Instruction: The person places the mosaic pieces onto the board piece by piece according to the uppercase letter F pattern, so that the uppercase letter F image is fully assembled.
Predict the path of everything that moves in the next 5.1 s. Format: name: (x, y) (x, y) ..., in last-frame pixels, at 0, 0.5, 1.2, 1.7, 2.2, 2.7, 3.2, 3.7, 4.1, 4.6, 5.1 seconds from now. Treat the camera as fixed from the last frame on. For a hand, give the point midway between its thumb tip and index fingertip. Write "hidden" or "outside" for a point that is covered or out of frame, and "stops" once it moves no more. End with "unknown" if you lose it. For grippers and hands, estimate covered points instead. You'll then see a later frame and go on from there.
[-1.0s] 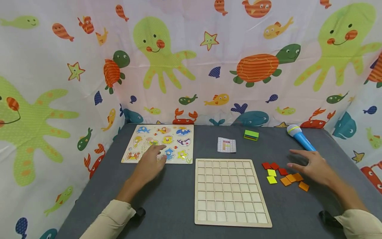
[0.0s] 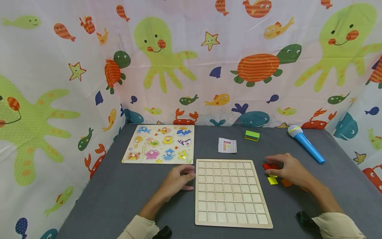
red square mosaic tile: (267, 167) (266, 170) (266, 170) (264, 169) (254, 166) (242, 166) (231, 167) (223, 167) (219, 170) stops
right hand: (265, 163) (263, 166) (265, 170) (262, 169) (253, 166) (241, 167) (231, 168) (223, 168) (218, 170) stops

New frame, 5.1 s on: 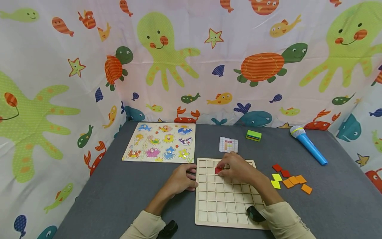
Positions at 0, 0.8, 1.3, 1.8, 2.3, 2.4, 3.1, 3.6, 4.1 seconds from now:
right hand: (218, 171) (224, 170) (239, 168) (254, 166) (265, 163) (268, 163) (275, 165) (277, 165) (278, 166)

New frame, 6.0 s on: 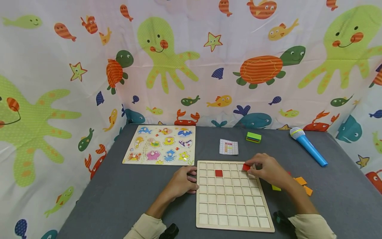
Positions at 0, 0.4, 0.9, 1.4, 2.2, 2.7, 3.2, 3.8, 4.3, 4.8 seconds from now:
red square mosaic tile: (246, 167) (238, 169) (230, 170) (227, 172) stops
right hand: (247, 167) (238, 168) (230, 170) (227, 172) (227, 174) (230, 172) (244, 170) (260, 171) (269, 170) (281, 169)

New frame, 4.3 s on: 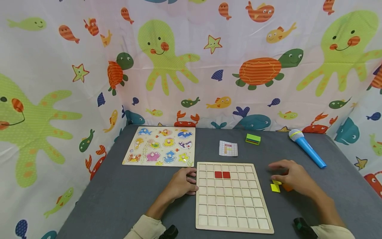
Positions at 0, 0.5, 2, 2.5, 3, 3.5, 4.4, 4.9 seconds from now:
red square mosaic tile: (286, 176) (286, 176) (285, 173) (280, 171) (271, 171) (260, 171) (240, 171) (236, 173)
right hand: (269, 171) (280, 170) (285, 172) (279, 171) (269, 171) (259, 170) (240, 171) (236, 172)

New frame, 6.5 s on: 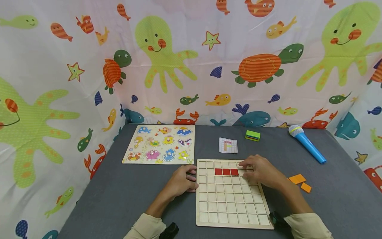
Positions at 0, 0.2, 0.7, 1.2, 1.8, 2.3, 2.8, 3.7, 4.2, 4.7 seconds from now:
orange square mosaic tile: (288, 183) (288, 183) (288, 183) (288, 183) (288, 183) (289, 184) (284, 182) (257, 178) (243, 177) (235, 178)
right hand: (241, 170) (246, 170) (260, 173) (274, 177) (284, 182) (287, 183) (282, 181) (255, 178) (242, 177) (233, 177)

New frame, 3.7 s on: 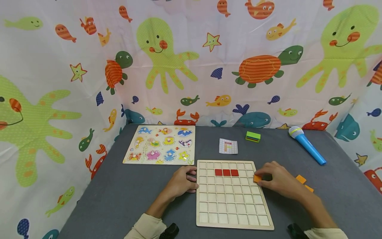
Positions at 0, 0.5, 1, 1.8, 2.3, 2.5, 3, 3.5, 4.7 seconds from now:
orange square mosaic tile: (257, 179) (243, 178) (235, 178) (221, 177) (219, 179) stops
right hand: (255, 178) (242, 178) (234, 177) (220, 178) (219, 178) (219, 178) (221, 178) (228, 175) (263, 178)

